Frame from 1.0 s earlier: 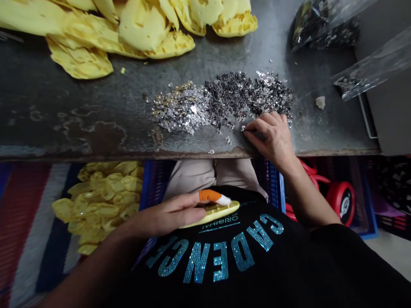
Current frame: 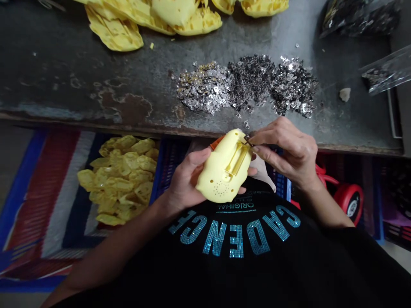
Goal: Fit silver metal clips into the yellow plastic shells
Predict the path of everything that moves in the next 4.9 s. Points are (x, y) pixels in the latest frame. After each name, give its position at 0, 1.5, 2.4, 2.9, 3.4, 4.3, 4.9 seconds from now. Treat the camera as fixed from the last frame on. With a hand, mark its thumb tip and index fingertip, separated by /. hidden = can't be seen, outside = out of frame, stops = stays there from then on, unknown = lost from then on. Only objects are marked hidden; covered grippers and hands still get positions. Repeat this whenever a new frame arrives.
yellow plastic shell: (225, 166) (231, 169) (245, 169) (228, 176) (183, 138) (227, 164) (229, 164)
silver metal clip: hidden hidden hidden hidden (246, 124) (238, 149) (237, 151)
left hand: (210, 147)/(241, 147) (216, 149)/(243, 143) (241, 172)/(250, 153) unknown
right hand: (250, 149)/(248, 147) (257, 147)/(246, 139) (251, 153)/(250, 140) (229, 166)/(228, 159) (250, 126)/(252, 125) (243, 158)/(240, 158) (244, 164)/(233, 161)

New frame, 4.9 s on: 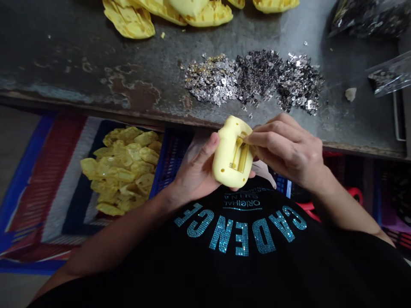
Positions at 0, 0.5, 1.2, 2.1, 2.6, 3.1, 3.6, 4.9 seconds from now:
yellow plastic shell: (234, 152) (242, 148) (224, 160) (211, 153) (228, 161) (231, 160) (235, 154) (118, 152)
silver metal clip: hidden hidden hidden (231, 136) (234, 144) (234, 145) hidden hidden
left hand: (224, 129)/(249, 137) (239, 155)/(238, 127) (218, 161)/(224, 135) (192, 136)/(215, 130) (215, 138)/(235, 139) (220, 137)/(238, 136) (231, 153)/(230, 130) (141, 160)/(125, 158)
right hand: (248, 153)/(238, 148) (244, 148)/(243, 118) (231, 158)/(231, 130) (229, 139)/(235, 139) (235, 145)/(238, 144) (234, 145)/(240, 147) (235, 152)/(232, 122) unknown

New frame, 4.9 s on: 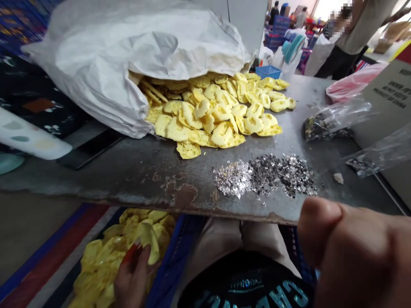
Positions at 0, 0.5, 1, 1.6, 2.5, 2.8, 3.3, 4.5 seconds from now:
yellow plastic shell: hidden (216, 138) (214, 204) (256, 240) hidden hidden hidden (269, 248)
silver metal clip: hidden hidden hidden hidden hidden hidden (279, 201) (284, 227)

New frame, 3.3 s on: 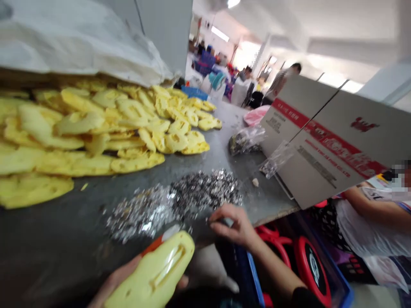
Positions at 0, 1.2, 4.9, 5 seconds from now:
yellow plastic shell: hidden (190, 291) (125, 269) (132, 275)
silver metal clip: (209, 222) (210, 252) hidden hidden
right hand: (207, 227)/(211, 225) (215, 255)/(210, 258) (218, 216)/(214, 217) (217, 216)/(213, 216)

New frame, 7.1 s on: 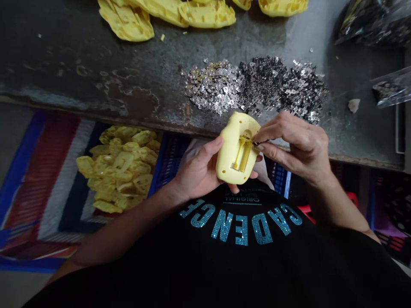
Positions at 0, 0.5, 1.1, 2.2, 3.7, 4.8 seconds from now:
yellow plastic shell: (238, 148) (237, 151) (239, 156) (247, 151) (189, 132) (220, 154)
left hand: (224, 134)/(251, 134) (221, 136)/(250, 141) (226, 140)/(254, 143) (247, 169)/(245, 133) (174, 136)/(199, 123) (203, 147)/(228, 138)
right hand: (257, 148)/(252, 146) (257, 151)/(259, 147) (255, 155)/(247, 153) (246, 154)/(252, 122) (235, 130)/(236, 135) (235, 145)/(238, 146)

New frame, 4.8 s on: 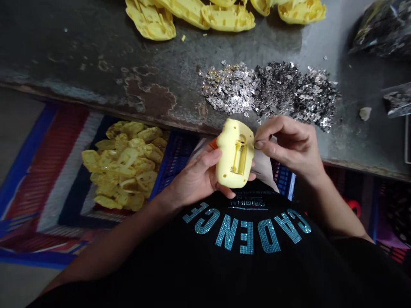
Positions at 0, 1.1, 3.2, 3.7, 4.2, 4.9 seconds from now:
yellow plastic shell: (235, 154) (250, 167) hidden hidden hidden hidden
yellow plastic shell: hidden hidden (244, 15) (243, 135) (232, 140) (245, 148)
silver metal clip: (255, 142) (258, 153) hidden hidden hidden hidden
left hand: (223, 146)/(241, 139) (243, 156)/(259, 153) unknown
right hand: (253, 146)/(256, 147) (258, 152)/(256, 158) (247, 34)/(255, 35) (271, 156)/(255, 130) (273, 124)/(271, 115) (285, 129)/(283, 124)

